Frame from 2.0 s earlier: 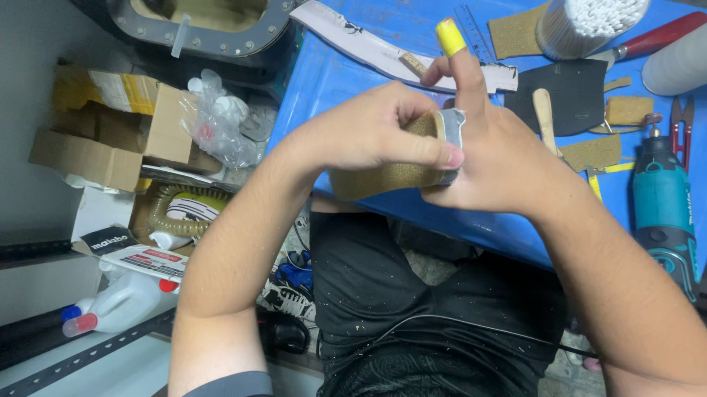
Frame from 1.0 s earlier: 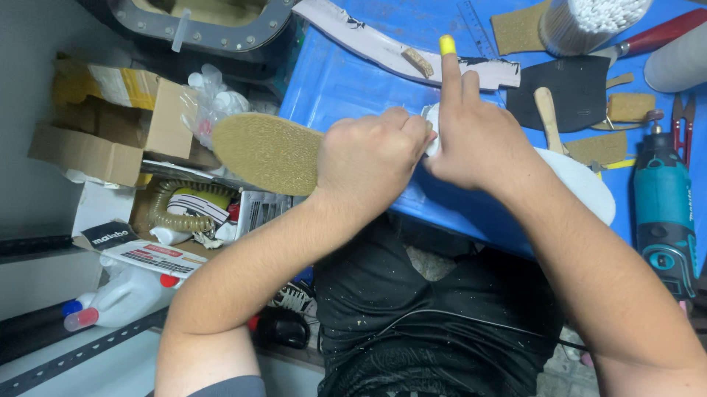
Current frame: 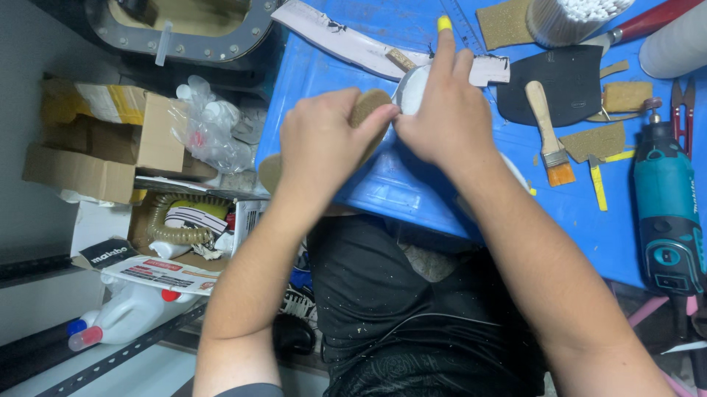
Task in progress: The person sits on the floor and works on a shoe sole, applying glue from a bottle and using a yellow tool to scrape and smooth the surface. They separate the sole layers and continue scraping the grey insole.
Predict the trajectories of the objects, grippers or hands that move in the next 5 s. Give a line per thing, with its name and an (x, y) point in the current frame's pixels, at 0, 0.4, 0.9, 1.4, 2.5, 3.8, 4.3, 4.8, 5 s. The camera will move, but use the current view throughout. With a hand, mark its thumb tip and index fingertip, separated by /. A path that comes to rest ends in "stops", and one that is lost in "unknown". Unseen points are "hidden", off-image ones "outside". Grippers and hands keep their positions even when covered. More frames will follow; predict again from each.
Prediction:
tan rubber shoe sole: (359, 124) (345, 179) (348, 188) (358, 169) (348, 130) stops
grey foam insole: (404, 88) (493, 140) (478, 130) (429, 77) (491, 116) (492, 100) (497, 109) (495, 114) (492, 109)
white backing sheet: (510, 171) (519, 157) (507, 151) (532, 152) hidden (514, 124) (500, 151) (480, 186) (474, 177)
left hand: (394, 114)/(366, 114) (393, 137)/(383, 122) (400, 130)/(393, 119) (375, 101)/(359, 112) (392, 40)/outside (496, 153)/(505, 139) (485, 205)/(476, 199) (457, 258)/(446, 256) (460, 238)/(444, 219)
right hand: (395, 116)/(451, 23) (394, 120)/(377, 74) (387, 110)/(378, 76) (412, 83)/(413, 28) (512, 126)/(517, 50) (521, 60)/(479, 45) (542, 48)/(488, 37) (548, 55)/(497, 39) (542, 52)/(490, 35)

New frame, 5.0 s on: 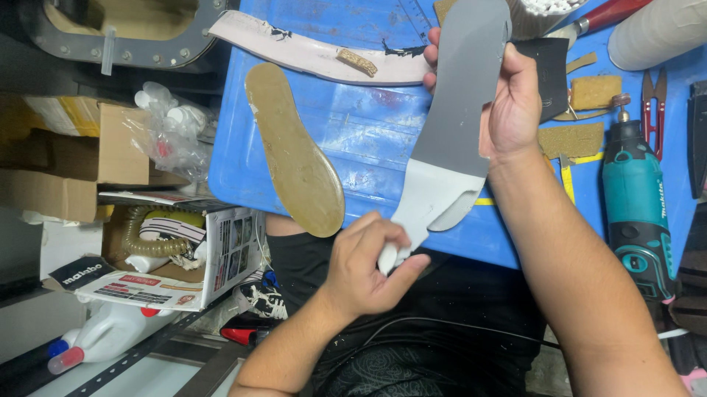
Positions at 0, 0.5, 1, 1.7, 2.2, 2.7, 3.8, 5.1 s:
grey foam insole: (460, 110) (447, 123) (435, 122) (409, 138) (405, 141) (403, 141) (429, 140) (401, 131)
white backing sheet: (425, 207) (440, 195) (412, 238) (223, 200) (178, 113) (174, 125) stops
left hand: (423, 261)/(406, 241) (426, 191)/(427, 176) (402, 267)/(400, 264) (202, 217)/(192, 224) (160, 125)/(136, 112) (348, 170)/(329, 137) (419, 232)/(380, 144) (339, 179)/(333, 157)
right hand: (510, 45)/(452, 28) (440, 78)/(460, 28) (429, 78)/(466, 17) (414, 108)/(487, 22) (416, 175)/(400, 151) (426, 174)/(415, 149) (459, 97)/(471, 23) (448, 116)/(496, 27)

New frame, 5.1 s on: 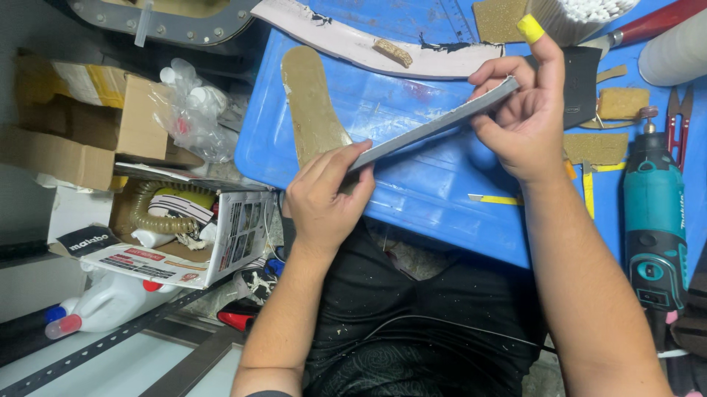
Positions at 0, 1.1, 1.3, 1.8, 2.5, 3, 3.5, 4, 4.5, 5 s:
grey foam insole: (431, 126) (431, 133) (423, 133) (426, 133) (440, 136) (451, 141) (457, 130) (463, 124) (467, 123) (455, 139)
yellow utility knife: (495, 200) (495, 200) (495, 200) (495, 200) (502, 206) (462, 160) (427, 154) (425, 151) (432, 158) (455, 180)
left hand: (367, 166)/(365, 143) (398, 209)/(363, 123) (384, 204)/(352, 121) (391, 208)/(357, 129) (415, 212)/(396, 140) (438, 217)/(412, 172) (433, 219)/(411, 176) (433, 220)/(411, 179) (435, 218)/(410, 178) (436, 214)/(409, 178)
right hand: (475, 116)/(532, 35) (506, 81)/(540, 52) (498, 87)/(540, 46) (510, 96)/(550, 53) (508, 214)/(524, 183) (460, 167)/(474, 147) (429, 161)/(438, 145) (427, 159)/(430, 139) (429, 162)/(431, 132) (452, 187)/(457, 156)

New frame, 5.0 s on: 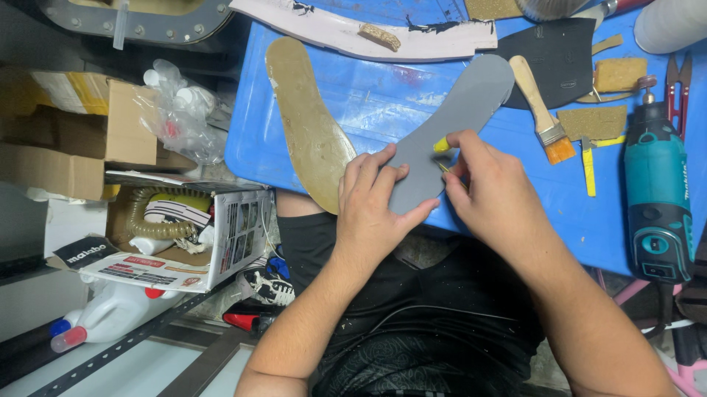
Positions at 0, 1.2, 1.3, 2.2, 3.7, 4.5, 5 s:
grey foam insole: (447, 128) (433, 177) (434, 182) (427, 139) (419, 141) (421, 144) (424, 144)
yellow utility knife: (449, 172) (395, 86) (385, 93) (479, 136) (469, 154) (488, 164) (492, 172)
left hand: (433, 206)/(402, 171) (417, 221)/(415, 184) (426, 229)/(421, 190) (439, 173)/(402, 136) (438, 172)/(405, 111) (437, 171)/(399, 115) (437, 172)/(400, 118)
right hand: (447, 178)/(450, 145) (406, 88)/(433, 46) (399, 95)/(422, 50) (479, 138)/(488, 128) (463, 154)/(485, 136) (471, 161)/(489, 152) (473, 171)/(490, 159)

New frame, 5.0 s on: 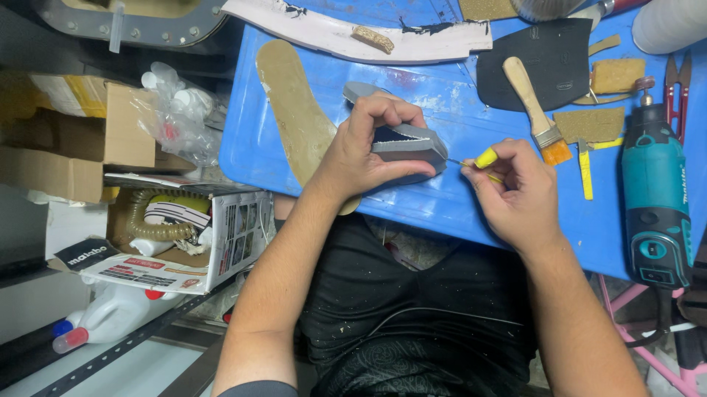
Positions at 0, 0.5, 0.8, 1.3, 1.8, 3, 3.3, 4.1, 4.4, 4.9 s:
grey foam insole: (418, 146) (417, 148) (414, 145) (416, 147) (419, 147) (420, 147) (426, 151) (470, 130) (479, 130) (469, 122)
yellow utility knife: (486, 172) (474, 158) (469, 158) (470, 164) (479, 174) (473, 161) (477, 160) (483, 166) (475, 174) (474, 173)
left hand: (432, 173)/(392, 120) (432, 175)/(391, 118) (433, 175)/(391, 117) (433, 177)/(390, 124) (434, 175)/(390, 125) (433, 179)/(388, 125) (433, 179)/(407, 141) (440, 178)/(412, 159) (439, 173)/(414, 157) (437, 172)/(411, 152)
right hand: (469, 171)/(486, 160) (461, 159)/(490, 148) (451, 154)/(473, 139) (455, 161)/(477, 145) (462, 171)/(479, 161) (452, 157)/(478, 143) (463, 156)/(485, 146) (472, 158)/(490, 150) (464, 164)/(485, 154) (454, 165)/(481, 155)

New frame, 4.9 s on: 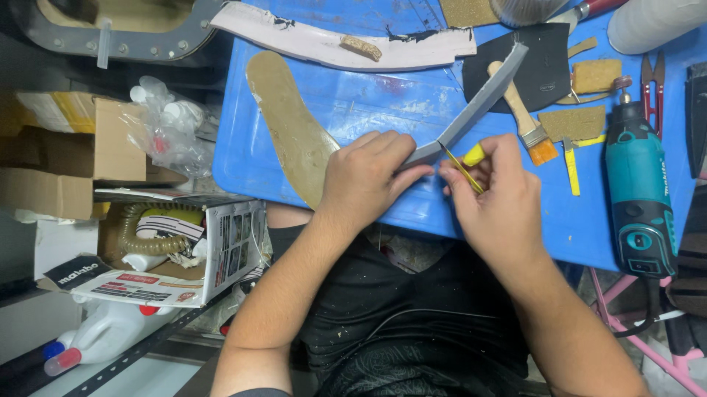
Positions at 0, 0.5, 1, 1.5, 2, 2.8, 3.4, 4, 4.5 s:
grey foam insole: (460, 126) (402, 105) (417, 130) (422, 140) (423, 131) (391, 109) (393, 106) (392, 99) (392, 98)
yellow utility knife: (466, 174) (509, 147) (520, 136) (493, 32) (484, 34) (424, 127) (418, 123) (395, 109) (397, 111)
left hand: (430, 175)/(405, 156) (394, 154)/(377, 123) (483, 239)/(475, 179) (428, 375)/(462, 358) (405, 149)/(437, 91) (399, 124)/(383, 103) (396, 123)/(375, 126) stops
right hand: (446, 167)/(472, 156) (503, 156)/(527, 164) (513, 151)/(533, 158) (497, 55)/(502, 59) (485, 55)/(503, 64) (420, 125)/(446, 134) (416, 128)/(427, 127) (404, 134)/(404, 123) (406, 132)/(405, 123)

